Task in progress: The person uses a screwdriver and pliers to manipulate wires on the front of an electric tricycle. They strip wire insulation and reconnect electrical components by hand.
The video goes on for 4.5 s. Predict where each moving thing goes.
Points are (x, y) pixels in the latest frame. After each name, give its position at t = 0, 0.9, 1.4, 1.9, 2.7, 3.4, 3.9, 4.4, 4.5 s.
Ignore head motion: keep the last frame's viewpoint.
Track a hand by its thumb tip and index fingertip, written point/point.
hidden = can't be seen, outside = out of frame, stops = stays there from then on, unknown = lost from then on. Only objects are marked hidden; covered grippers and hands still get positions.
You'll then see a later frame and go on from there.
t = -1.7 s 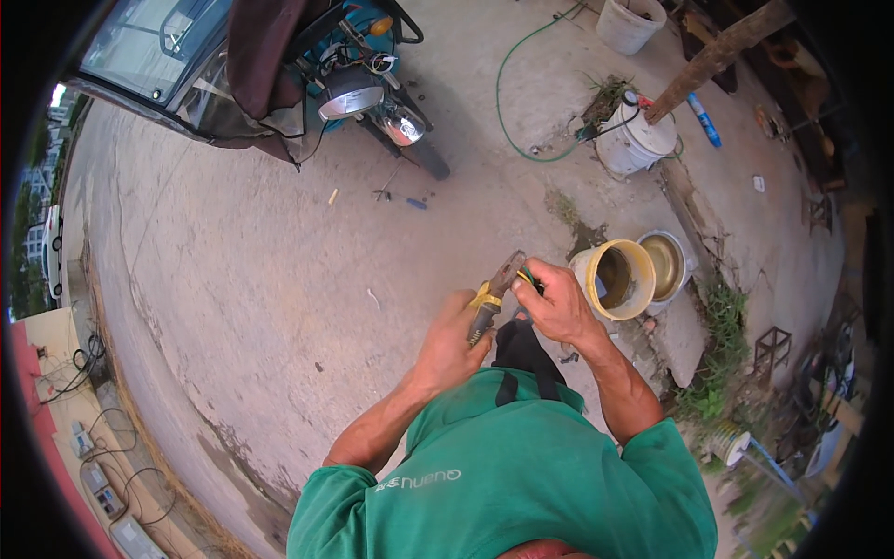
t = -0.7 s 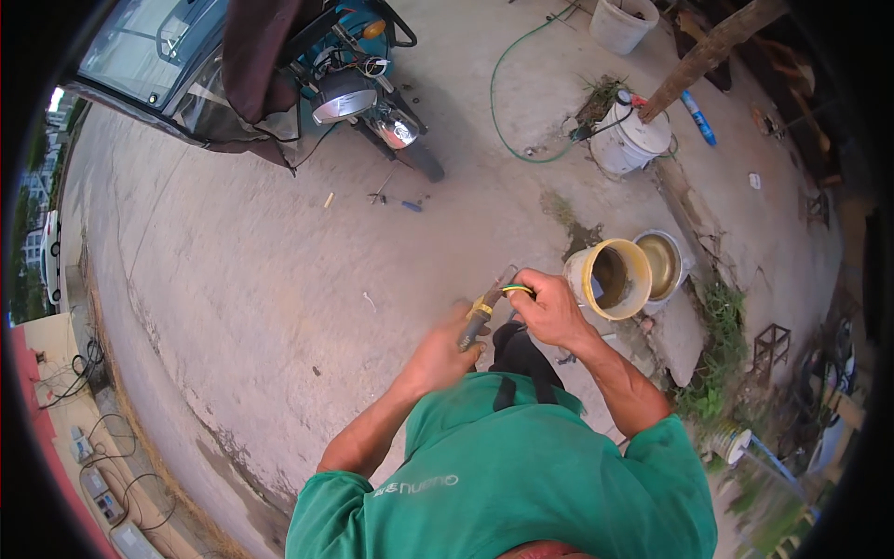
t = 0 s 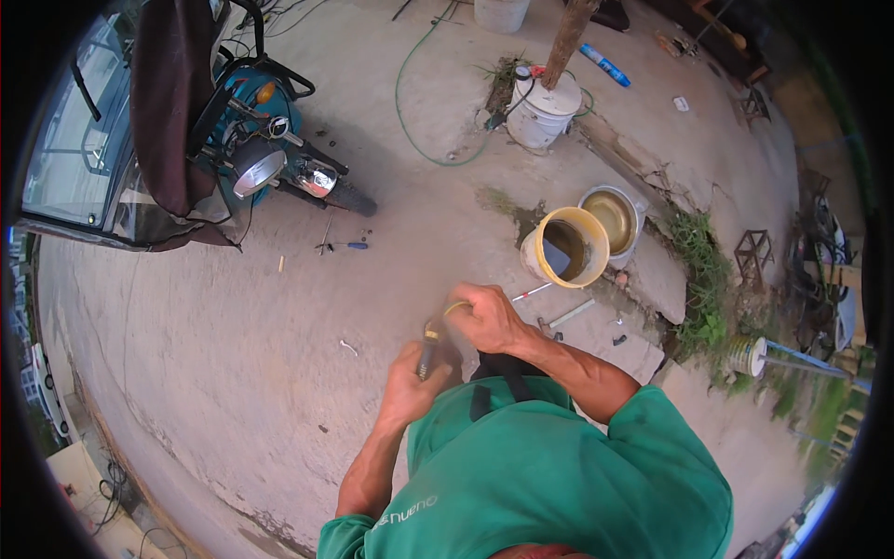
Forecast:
pliers with yellow and gray handles: (432, 335) (430, 328) (430, 327) (357, 297) (398, 278) (377, 274) (391, 320) (428, 334) (428, 334)
black switch with colored wires: (461, 309) (459, 308) (466, 299) (465, 314) (461, 319) (448, 307) (458, 287) (442, 298) (443, 298)
left hand: (444, 367)/(440, 363) (443, 369)/(442, 346) (447, 372)/(451, 359) (396, 326)/(394, 309) (432, 312)/(427, 297) (416, 311)/(415, 304) (422, 357)/(421, 337) (450, 375)/(448, 354) (450, 373)/(443, 348)
right hand: (455, 310)/(456, 307) (450, 309)/(453, 304) (447, 302)/(451, 303) (454, 290)/(451, 298) (447, 302)/(443, 312) (439, 305)/(435, 307) (454, 288)/(449, 281) (436, 305)/(437, 298) (437, 303)/(439, 297)

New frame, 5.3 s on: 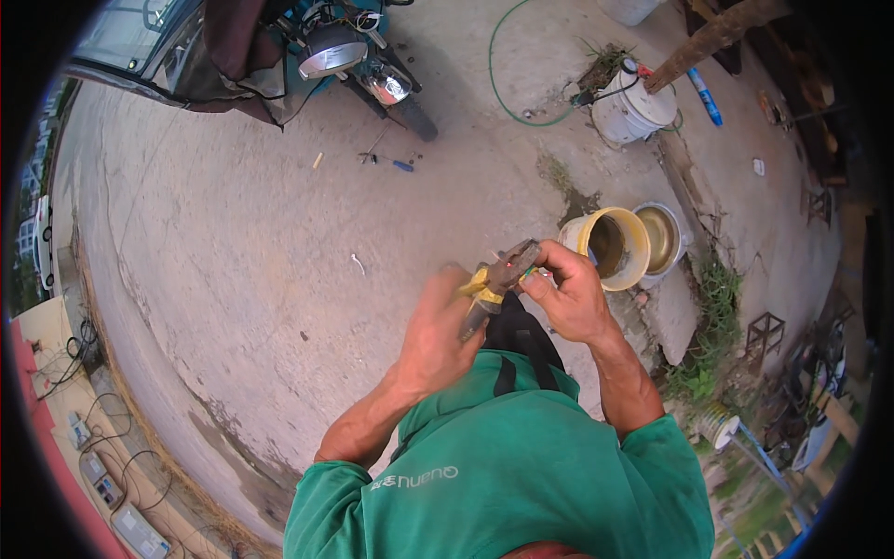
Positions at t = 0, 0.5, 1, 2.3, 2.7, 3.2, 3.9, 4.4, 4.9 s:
pliers with yellow and gray handles: (489, 288) (492, 295) (491, 281) (495, 276) (456, 239) (492, 221) (363, 206) (483, 221) (480, 233)
black switch with colored wires: (538, 275) (541, 277) (534, 270) (552, 259) (564, 261) (541, 273) (604, 281) (561, 293) (548, 291)
left hand: (479, 322)/(479, 297) (476, 337)/(497, 325) (480, 335)/(501, 309) (482, 339)/(509, 304) (475, 305)/(487, 268) (507, 271)/(507, 254) (397, 244)/(397, 239) (506, 274)/(506, 246) (508, 287)/(503, 239)
right hand: (522, 277)/(520, 266) (528, 275)/(529, 278) (522, 265)/(529, 266) (533, 257)/(537, 255) (540, 256)/(544, 257) (525, 271)/(523, 273) (603, 249)/(597, 258) (553, 256)/(547, 270) (554, 253)/(539, 255)

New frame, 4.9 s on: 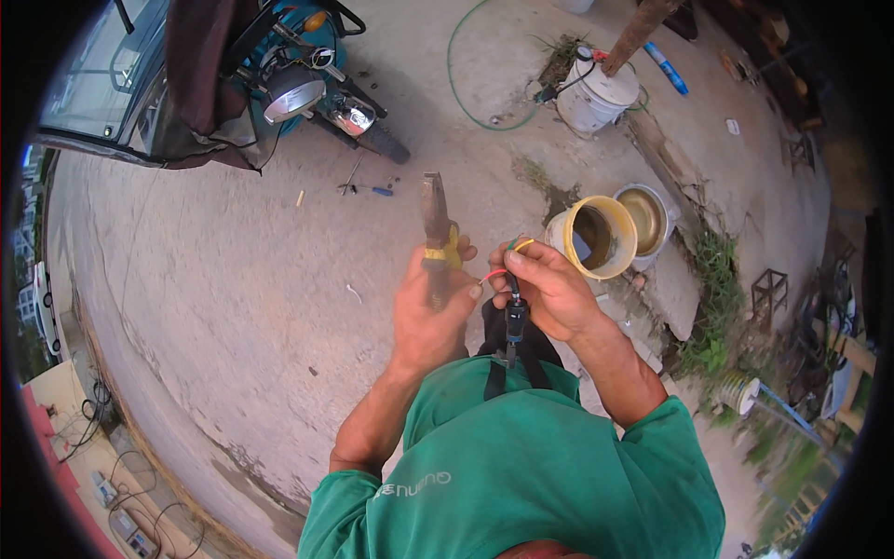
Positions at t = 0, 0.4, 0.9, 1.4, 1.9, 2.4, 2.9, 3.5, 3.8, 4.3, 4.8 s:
pliers with yellow and gray handles: (439, 247) (428, 272) (414, 233) (389, 252) (448, 292) (450, 296) (450, 305) (452, 309) (451, 305) (452, 311) (449, 303)
black switch with colored wires: (514, 291) (509, 300) (488, 299) (509, 288) (491, 274) (493, 278) (496, 284) (501, 284) stops
left hand: (475, 294)/(463, 249) (459, 311)/(451, 274) (456, 279)/(456, 270) (414, 292)/(416, 274) (460, 331)/(463, 303) (451, 328)/(452, 300) (451, 337)/(451, 319) (457, 358)/(465, 340) (454, 338)/(455, 307) (457, 345)/(460, 335) (454, 351)/(466, 332)
right hand: (513, 253)/(499, 258) (498, 265)/(482, 271) (473, 289)/(472, 295) (493, 270)/(493, 270) (476, 267)/(480, 268) (479, 276)/(484, 276) (479, 287)/(485, 280) (480, 287)/(484, 289) (478, 288)/(479, 293) (474, 290)/(479, 296) (474, 283)/(477, 288)

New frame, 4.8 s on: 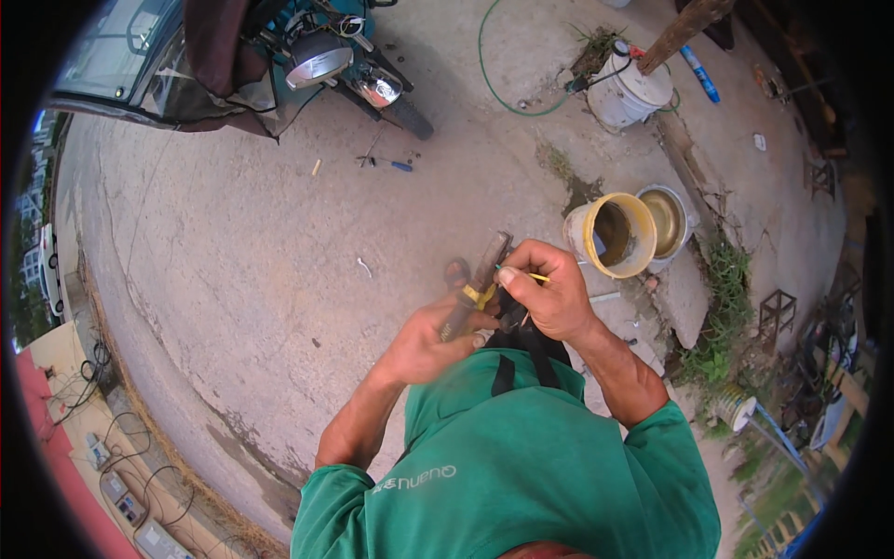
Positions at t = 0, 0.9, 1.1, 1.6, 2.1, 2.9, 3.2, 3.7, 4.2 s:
pliers with yellow and gray handles: (474, 292) (473, 299) (473, 297) (471, 286) (477, 302) (471, 303) (470, 300) (462, 292) (428, 269)
left hand: (475, 343)/(490, 323) (475, 355)/(482, 345) (477, 354)/(486, 345) (470, 319)/(471, 288) (473, 337)/(474, 320) (470, 332)/(470, 306) (468, 327)/(467, 302) (462, 317)/(460, 294) (457, 312)/(455, 291)
right hand: (506, 275)/(507, 280) (511, 277)/(518, 273) (510, 274)/(519, 271) (512, 268)/(518, 258) (507, 295)/(528, 287) (505, 300)/(526, 291) (503, 294)/(526, 287) (499, 286)/(523, 281) (502, 277)/(526, 267)

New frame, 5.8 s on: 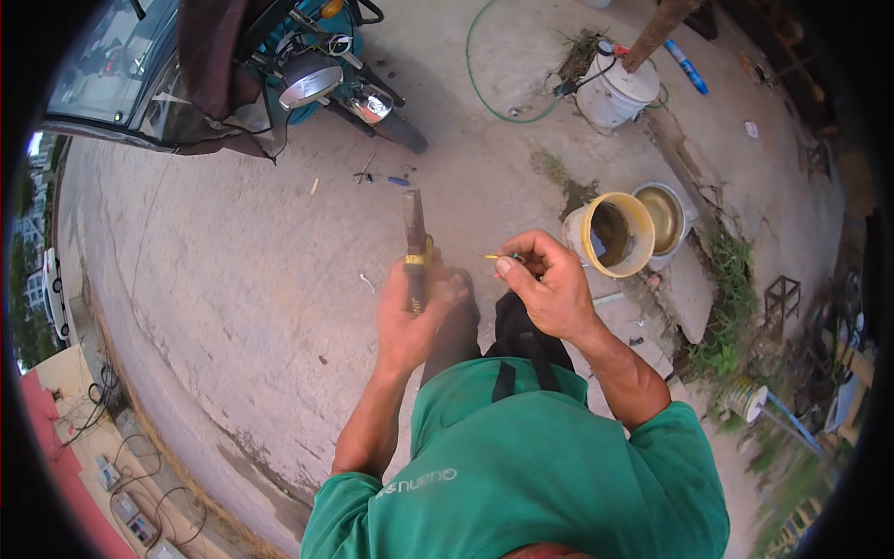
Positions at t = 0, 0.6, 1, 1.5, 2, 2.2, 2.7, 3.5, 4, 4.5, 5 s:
pliers with yellow and gray handles: (416, 257) (456, 293) (459, 296) (458, 298) (449, 299) (448, 303) (450, 315) (444, 315) (447, 315) stops
black switch with colored wires: (513, 261) (509, 268) (501, 273) (502, 277) (494, 280) (497, 298) (489, 296) (495, 296) (488, 288) (493, 289) (503, 294)
left hand: (456, 292)/(450, 274) (473, 332)/(465, 300) (466, 331)/(461, 302) (466, 332)/(461, 304) (461, 338)/(450, 301) (458, 340)/(452, 304) (455, 355)/(453, 323) (450, 343)/(446, 321) (459, 360)/(464, 340) (455, 342)/(452, 321) (456, 346)/(456, 331)
right hand: (501, 263)/(502, 256) (489, 268)/(493, 259) (489, 275)/(490, 269) (488, 275)/(492, 271) (479, 279)/(481, 274) (478, 281)/(479, 281) (466, 295)/(478, 294) (469, 300)/(491, 299) (473, 291)/(480, 292) (475, 289)/(486, 282) (475, 297)/(492, 292)

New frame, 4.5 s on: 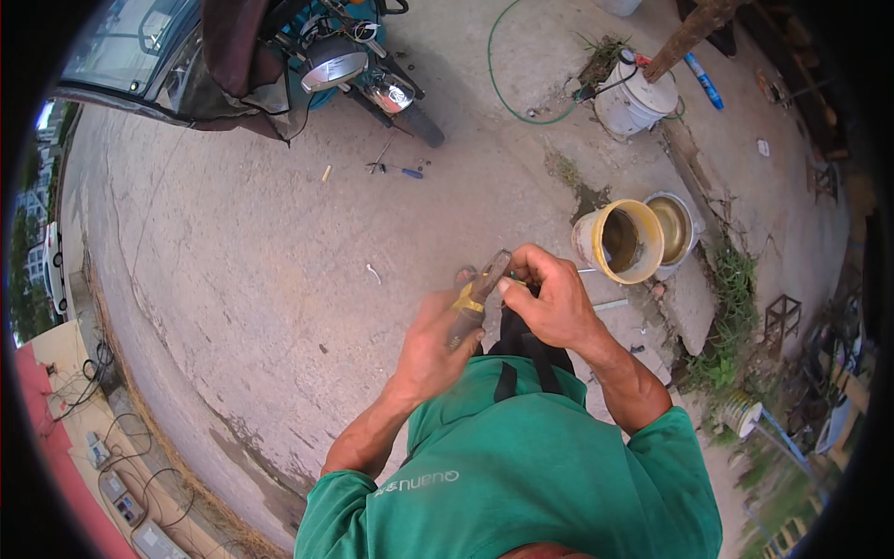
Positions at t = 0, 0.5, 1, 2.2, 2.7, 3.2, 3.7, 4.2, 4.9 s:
pliers with yellow and gray handles: (472, 300) (476, 306) (443, 281) (491, 304) (492, 297) (490, 305) (491, 300) (486, 300) (456, 276)
black switch with colored wires: (522, 285) (532, 290) (552, 286) (545, 277) (543, 281) (547, 290) (549, 285) (552, 288) (554, 281)
left hand: (479, 336)/(477, 315) (479, 341)/(480, 326) (455, 316)/(452, 296) (501, 351)/(499, 344) (500, 334)/(498, 312) (491, 342)/(494, 323) (494, 339)/(496, 317) (486, 336)/(489, 308) (467, 308)/(463, 283)
right hand: (505, 283)/(515, 277) (505, 292)/(520, 288) (543, 259)/(543, 273) (533, 276)/(537, 271) (527, 278)/(535, 274) (523, 291)/(535, 286) (523, 286)/(535, 285) (526, 287)/(532, 286) (524, 281)/(544, 280)

